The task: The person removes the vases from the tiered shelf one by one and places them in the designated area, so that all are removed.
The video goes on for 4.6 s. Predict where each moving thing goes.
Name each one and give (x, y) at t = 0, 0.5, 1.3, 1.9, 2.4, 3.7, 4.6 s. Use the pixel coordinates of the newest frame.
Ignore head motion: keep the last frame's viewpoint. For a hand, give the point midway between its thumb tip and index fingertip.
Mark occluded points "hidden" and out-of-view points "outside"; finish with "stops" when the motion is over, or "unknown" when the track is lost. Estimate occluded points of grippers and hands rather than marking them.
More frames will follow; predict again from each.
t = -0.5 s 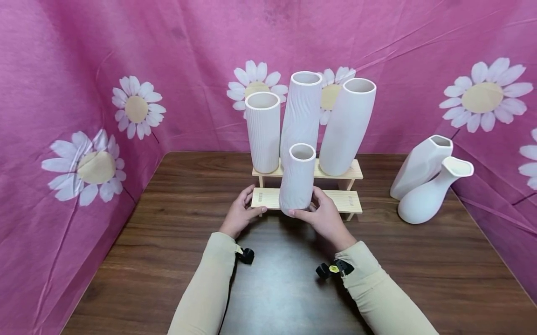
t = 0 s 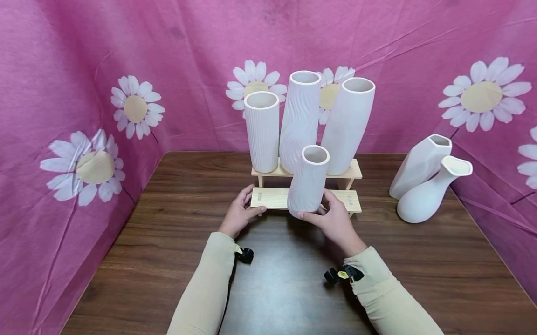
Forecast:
short white wavy-textured vase: (309, 181) (325, 186) (343, 191) (357, 200) (376, 204) (412, 217) (431, 218)
right hand: (313, 202) (326, 207) (344, 211) (359, 222) (377, 225) (412, 237) (426, 237)

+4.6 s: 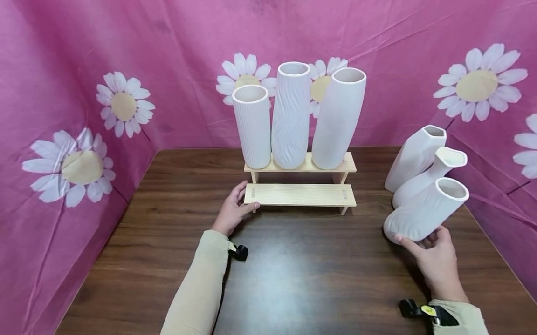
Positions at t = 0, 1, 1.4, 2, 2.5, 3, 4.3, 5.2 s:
short white wavy-textured vase: (425, 211) (440, 209) (445, 209) (456, 210) stops
right hand: (421, 230) (434, 227) (439, 229) (447, 229) (449, 226) (448, 224) (451, 248) (418, 243)

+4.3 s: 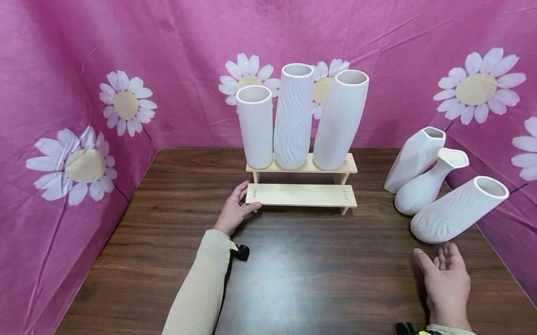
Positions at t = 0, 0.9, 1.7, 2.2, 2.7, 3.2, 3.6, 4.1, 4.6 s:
right hand: (450, 248) (418, 243) (391, 206) (383, 193) (372, 183) (367, 170) (363, 157) (350, 147) (343, 143)

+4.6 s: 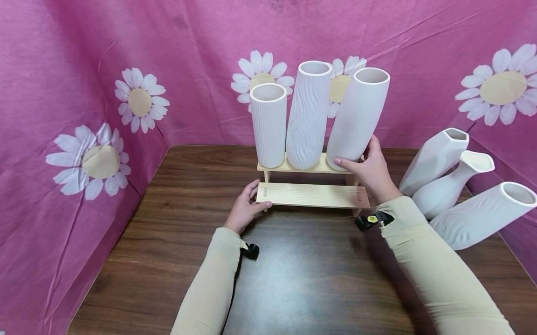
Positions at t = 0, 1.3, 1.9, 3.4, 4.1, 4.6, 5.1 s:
tall smooth white vase: (357, 119) (367, 119) (384, 116) (409, 124) (407, 134) (405, 141) (401, 148)
right hand: (358, 143) (365, 142) (380, 139) (404, 145) (403, 154) (402, 159) (403, 166)

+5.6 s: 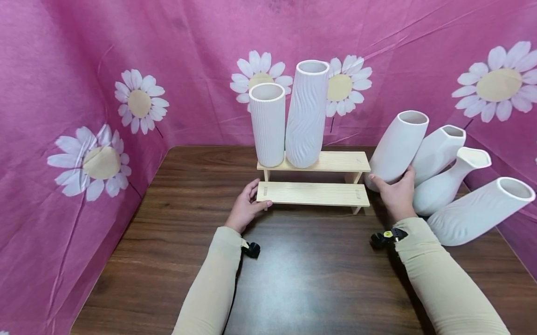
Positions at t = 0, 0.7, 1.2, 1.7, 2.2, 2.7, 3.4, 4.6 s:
right hand: (400, 168) (398, 171) (395, 172) (397, 176) (398, 177) (401, 180) (400, 188) (368, 167)

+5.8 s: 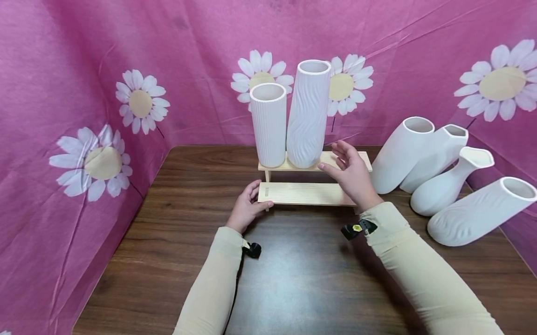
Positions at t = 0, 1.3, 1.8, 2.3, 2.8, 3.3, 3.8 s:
tall white wavy-textured vase: (308, 114) (309, 113) (311, 114) (316, 116) (325, 119) (343, 121) (364, 125)
right hand: (338, 151) (314, 145) (317, 144) (321, 147) (329, 151) (343, 154) (359, 160)

